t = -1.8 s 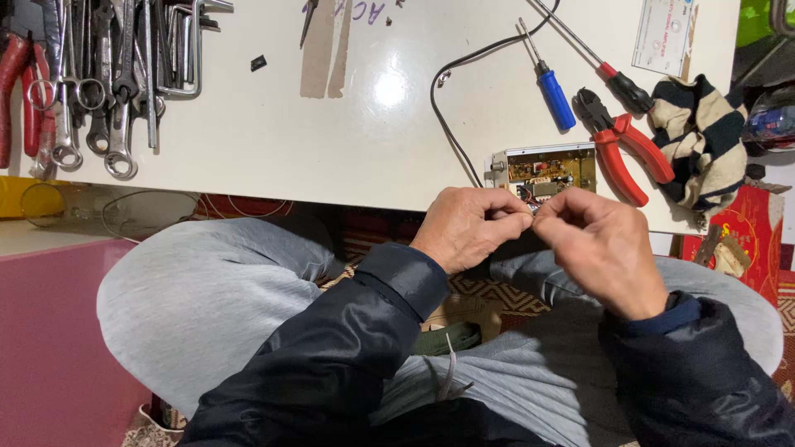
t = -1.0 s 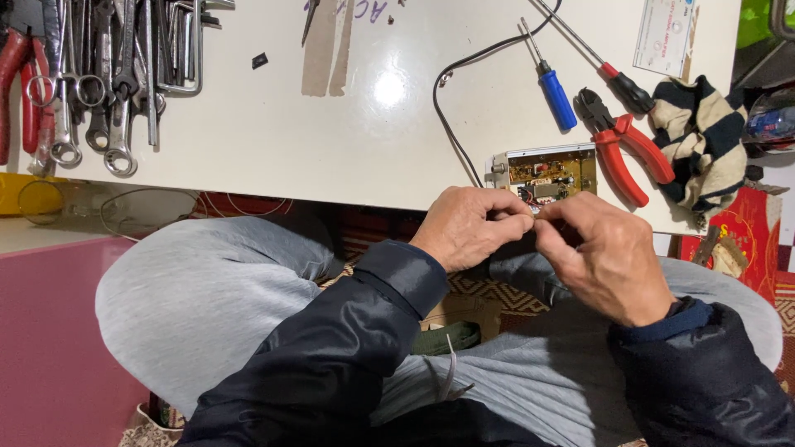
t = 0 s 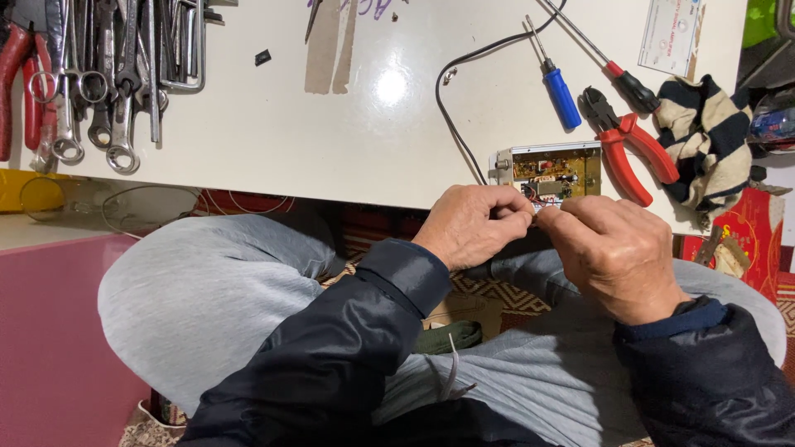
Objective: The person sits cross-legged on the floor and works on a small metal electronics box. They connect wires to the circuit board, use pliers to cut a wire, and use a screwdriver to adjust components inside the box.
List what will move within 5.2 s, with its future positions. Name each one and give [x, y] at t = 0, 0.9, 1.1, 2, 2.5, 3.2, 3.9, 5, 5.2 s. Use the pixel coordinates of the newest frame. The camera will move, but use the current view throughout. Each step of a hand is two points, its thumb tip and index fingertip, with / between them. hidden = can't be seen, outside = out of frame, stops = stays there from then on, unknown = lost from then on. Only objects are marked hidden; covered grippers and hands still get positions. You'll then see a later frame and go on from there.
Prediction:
right hand: [554, 214]/[547, 210] [543, 228]/[542, 215] [545, 226]/[542, 215] [543, 221]/[543, 226] [556, 218]/[545, 221] [549, 226]/[543, 211] [552, 224]/[544, 207] [555, 219]/[549, 205] [551, 224]/[557, 223]

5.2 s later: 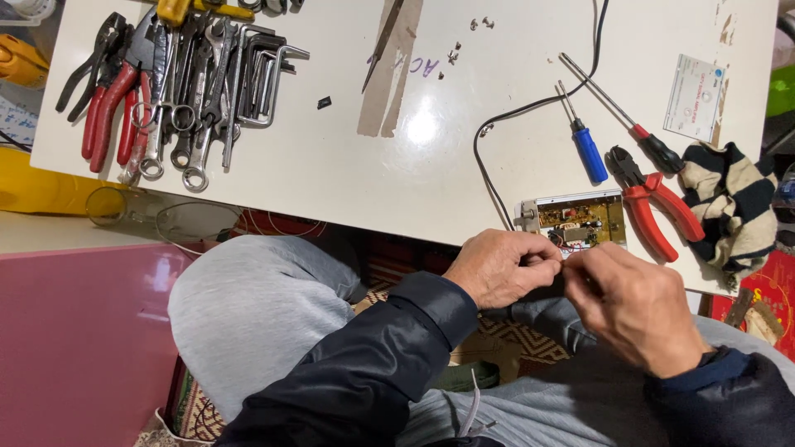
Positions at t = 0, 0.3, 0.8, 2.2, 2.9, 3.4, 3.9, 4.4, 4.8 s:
right hand: [575, 275]/[580, 274] [582, 265]/[569, 270] [580, 269]/[576, 257] [569, 273]/[563, 270] [573, 275]/[571, 270] [576, 276]/[578, 289] [578, 278]/[574, 280] [580, 273]/[575, 264] [578, 269]/[573, 281]

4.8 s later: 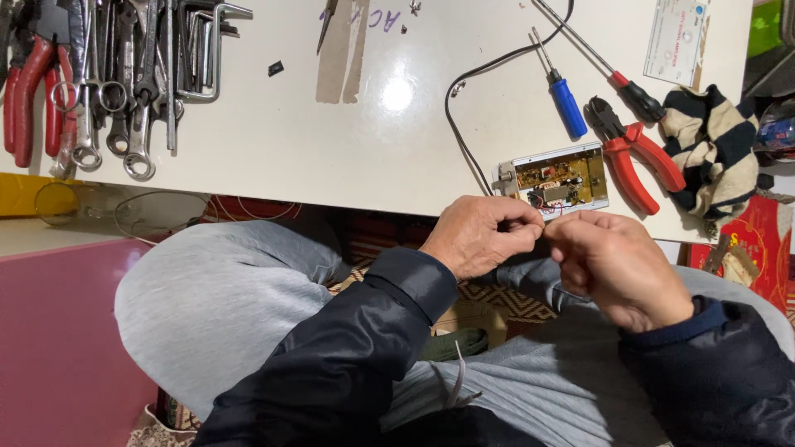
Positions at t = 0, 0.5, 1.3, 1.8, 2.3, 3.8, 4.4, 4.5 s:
left hand: [532, 235]/[536, 233] [531, 235]/[533, 234] [528, 230]/[536, 221] [483, 180]/[481, 164] [436, 97]/[430, 84] [401, 9]/[395, 11] [453, 69]/[449, 55] [454, 79]/[448, 70]
right hand: [558, 229]/[554, 241] [558, 225]/[554, 222] [553, 231]/[550, 238] [570, 236]/[563, 221] [577, 217]/[572, 205] [569, 223]/[569, 208] [560, 224]/[562, 205] [559, 225]/[561, 206]

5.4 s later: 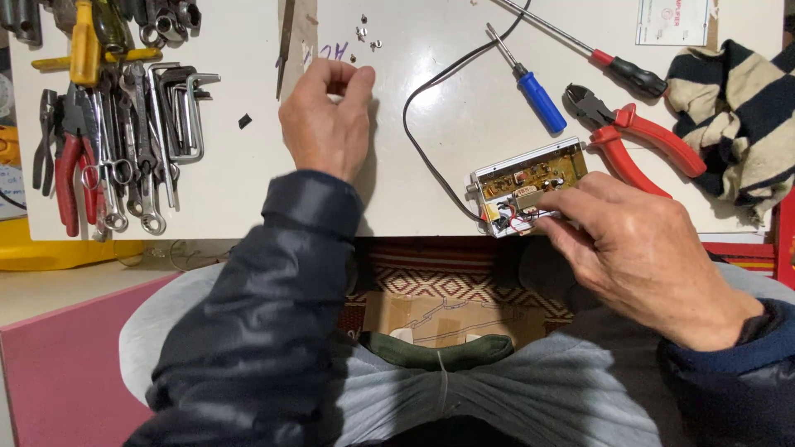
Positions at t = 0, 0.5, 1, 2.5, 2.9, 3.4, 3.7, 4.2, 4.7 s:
left hand: [360, 75]/[359, 81] [509, 230]/[501, 234] [506, 233]/[507, 230] [511, 239]/[516, 237] stops
right hand: [552, 224]/[541, 203] [528, 228]/[519, 216] [529, 226]/[521, 216] [539, 229]/[525, 221] [536, 237]/[532, 227] [535, 232]/[535, 240] stops

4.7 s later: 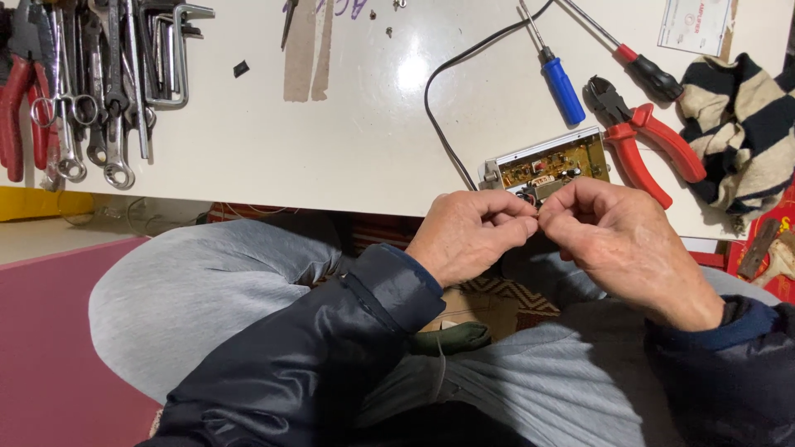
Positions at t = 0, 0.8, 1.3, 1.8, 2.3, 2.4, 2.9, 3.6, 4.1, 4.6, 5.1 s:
right hand: [551, 221]/[546, 232] [549, 225]/[544, 224] [551, 224]/[545, 220] [546, 223]/[540, 217] [545, 224]/[545, 221] [548, 224]/[546, 223] [552, 227]/[549, 228] [556, 229]/[543, 214] [549, 228]/[541, 212] [544, 226]/[538, 203] [548, 221]/[548, 211]

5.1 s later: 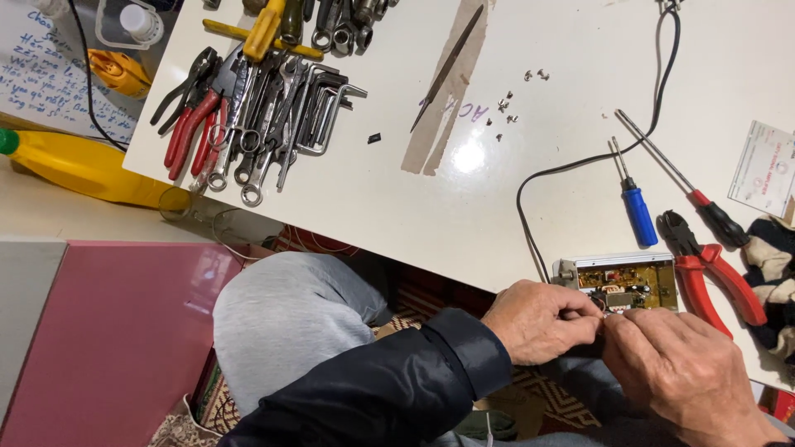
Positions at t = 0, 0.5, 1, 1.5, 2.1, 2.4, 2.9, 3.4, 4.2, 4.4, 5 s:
thin red and black wires: [605, 314] [614, 316] [616, 317] [617, 319] [620, 327] [619, 323] [615, 322] [614, 321] [622, 320] [624, 323] [632, 325]
left hand: [596, 328]/[593, 328] [602, 327]/[601, 322] [602, 329]/[605, 325] [601, 329]/[605, 322] [603, 329]/[608, 325] [601, 330]/[607, 327] [602, 327]/[604, 330] [599, 330]/[604, 333] [606, 332]/[608, 326] [609, 334]/[615, 327] [614, 336]/[618, 334]
right hand: [615, 330]/[618, 321] [622, 333]/[630, 330] [623, 349]/[626, 322] [625, 341]/[625, 341] [635, 342]/[638, 328] [631, 330]/[629, 328] [628, 339]/[624, 330] [629, 338]/[621, 326] [632, 334]/[628, 350] [636, 347]/[634, 328] [644, 349]/[639, 356]

